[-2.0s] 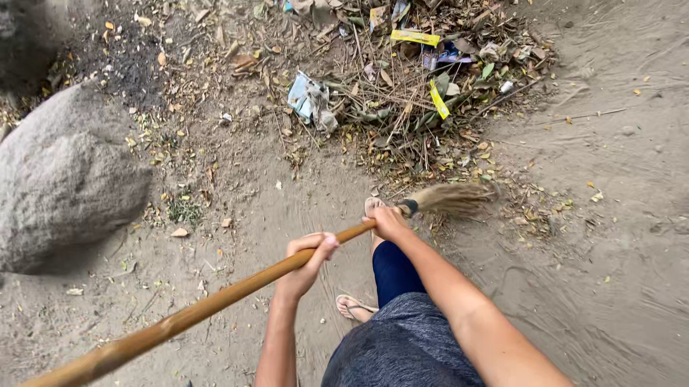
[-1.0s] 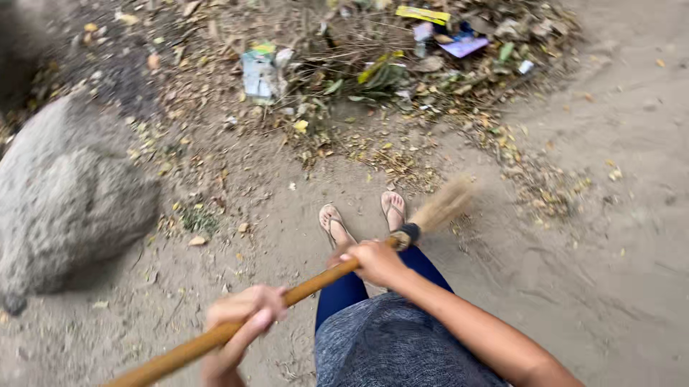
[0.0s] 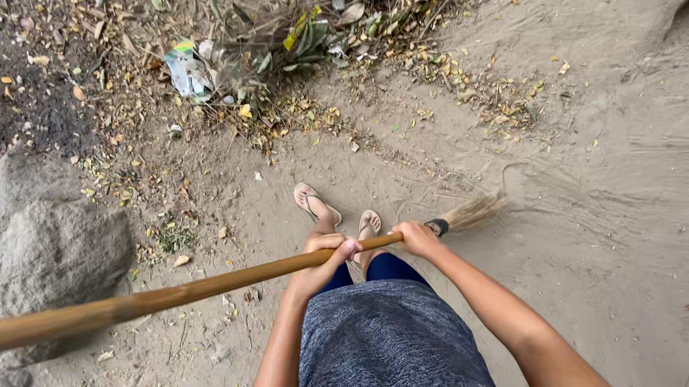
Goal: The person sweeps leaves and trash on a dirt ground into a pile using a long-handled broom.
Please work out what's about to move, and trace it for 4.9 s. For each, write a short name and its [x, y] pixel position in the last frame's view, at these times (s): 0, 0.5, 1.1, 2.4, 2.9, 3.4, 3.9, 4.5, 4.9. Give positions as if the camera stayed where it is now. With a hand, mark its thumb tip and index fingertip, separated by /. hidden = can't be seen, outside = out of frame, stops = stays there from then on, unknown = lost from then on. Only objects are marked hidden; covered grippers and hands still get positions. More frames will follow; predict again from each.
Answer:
long-handled straw broom: [371, 243] [259, 283] [165, 255] [401, 171] [389, 93] [499, 121] [522, 75] [600, 89] [610, 79]
left hand: [354, 245]/[355, 255] outside [99, 291]/[105, 313] [390, 193]/[366, 213] [398, 77]/[400, 85] [523, 92]/[511, 105] [585, 38]/[585, 44] outside outside
right hand: [388, 244]/[389, 241] [259, 261]/[278, 255] [199, 222]/[211, 218] [385, 166]/[406, 175] [399, 96]/[391, 90] [501, 134]/[505, 139] [491, 95]/[486, 95] [559, 110]/[557, 105] [566, 109]/[558, 108]

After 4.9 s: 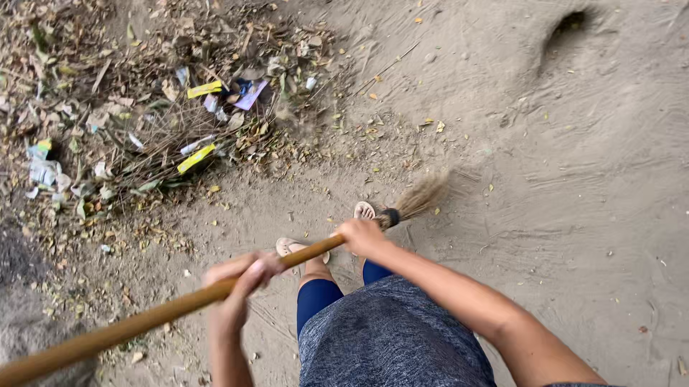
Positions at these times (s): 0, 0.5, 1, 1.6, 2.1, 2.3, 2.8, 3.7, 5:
long-handled straw broom: [312, 252] [280, 271] [297, 229] [314, 241] [162, 293] [231, 268] [191, 341] [211, 353] [78, 325]
left hand: [260, 263]/[273, 271] [236, 337]/[230, 350] [273, 261]/[280, 259] [268, 248]/[278, 256] [22, 363]/[48, 373] [160, 283]/[172, 294] outside [147, 385]/outside outside
right hand: [343, 238]/[337, 238] [301, 246]/[302, 239] [316, 202]/[309, 205] [341, 236]/[341, 236] [221, 266]/[210, 265] [272, 252]/[272, 250] [242, 310]/[229, 303] [251, 328]/[251, 325] [145, 279]/[147, 277]

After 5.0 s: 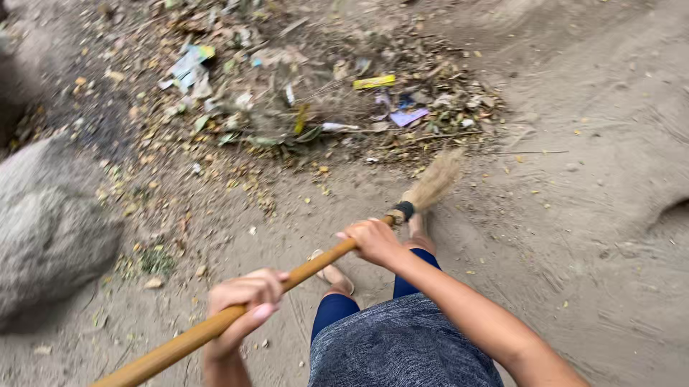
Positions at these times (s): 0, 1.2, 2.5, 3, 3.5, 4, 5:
long-handled straw broom: [321, 261] [320, 177] [392, 171] [483, 198] [524, 269] [396, 176] [627, 297]
pile of leaves and trash: [318, 91] [343, 78] [318, 74] stops
left hand: [269, 309]/[252, 319] [351, 192]/[366, 213] [381, 148]/[366, 169] [514, 188]/[511, 194] [566, 250]/[545, 260] [375, 159]/[368, 186] outside
right hand: [346, 242]/[347, 240] [295, 176]/[293, 178] [394, 181]/[401, 184] [469, 208]/[466, 202] [513, 288]/[509, 285] [388, 177]/[387, 178] [580, 285]/[579, 282]

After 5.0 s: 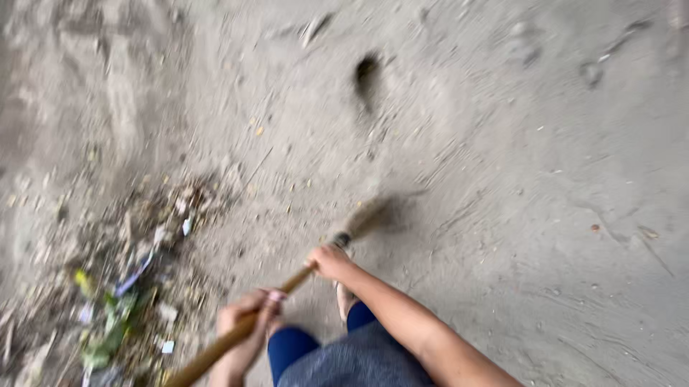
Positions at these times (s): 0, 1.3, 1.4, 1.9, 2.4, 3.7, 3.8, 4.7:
long-handled straw broom: [297, 279] [241, 308] [285, 282] [394, 255] [261, 270] [223, 275] [223, 272] [101, 285]
left hand: [275, 297]/[280, 301] [172, 335]/[176, 350] [234, 295]/[231, 309] [391, 263]/[390, 264] [209, 288]/[224, 295] [160, 290]/[171, 298] [162, 281]/[167, 296] [15, 329]/[38, 320]
right hand: [312, 269]/[311, 266] [273, 293]/[277, 288] [308, 272]/[316, 272] [407, 255]/[404, 253] [280, 265]/[285, 265] [264, 261]/[267, 259] [262, 257]/[263, 255] [147, 259]/[153, 254]

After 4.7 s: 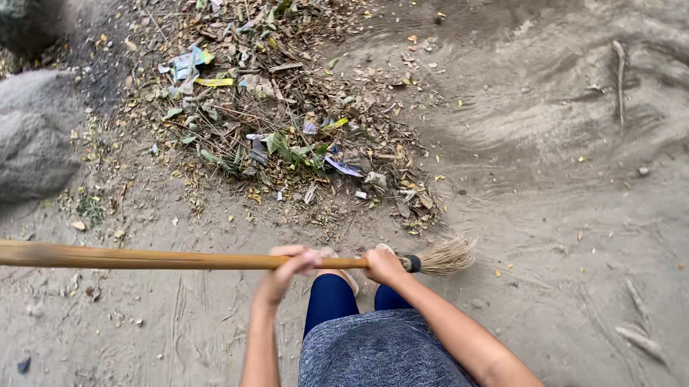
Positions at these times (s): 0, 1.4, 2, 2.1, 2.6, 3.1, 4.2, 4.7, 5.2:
long-handled straw broom: [340, 263] [168, 159] [326, 152] [314, 147] [389, 141] [318, 116] outside outside outside
pile of leaves and trash: [274, 113] [197, 35] [270, 16] [270, 17] [253, 26] [235, 32] [261, 66] stops
left hand: [308, 256]/[314, 267] [81, 163]/[89, 183] [314, 138]/[321, 150] [295, 138]/[305, 147] [368, 125]/[376, 134] [312, 107]/[317, 114] outside outside outside
right hand: [362, 264]/[367, 264] [198, 157]/[215, 160] [327, 154]/[334, 156] [316, 148]/[322, 149] [409, 144]/[404, 145] [313, 119]/[322, 115] outside [422, 5]/[421, 8] outside

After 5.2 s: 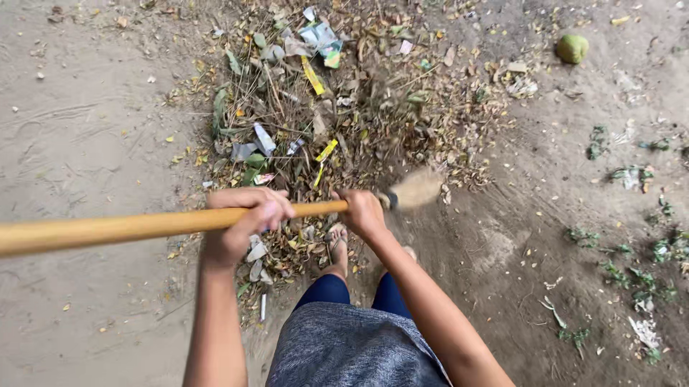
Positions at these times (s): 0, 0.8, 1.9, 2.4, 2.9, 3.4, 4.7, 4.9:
long-handled straw broom: [318, 209] [377, 196] [427, 155] [364, 137] [467, 184] [439, 105] [587, 88] [612, 4]
pile of leaves and trash: [318, 124] [320, 126] [310, 125] [310, 125] [310, 125] [310, 125] [310, 125] outside
left hand: [276, 207]/[284, 220] [377, 201]/[385, 203] [411, 128]/[417, 146] [359, 104]/[367, 115] [468, 163]/[453, 170] [448, 81]/[430, 105] [659, 36]/[652, 48] outside
right hand: [332, 196]/[343, 207] [378, 184]/[373, 185] [436, 165]/[430, 162] [353, 144]/[361, 150] [462, 196]/[463, 197] [428, 113]/[440, 122] [555, 116]/[557, 116] [551, 48]/[552, 48]

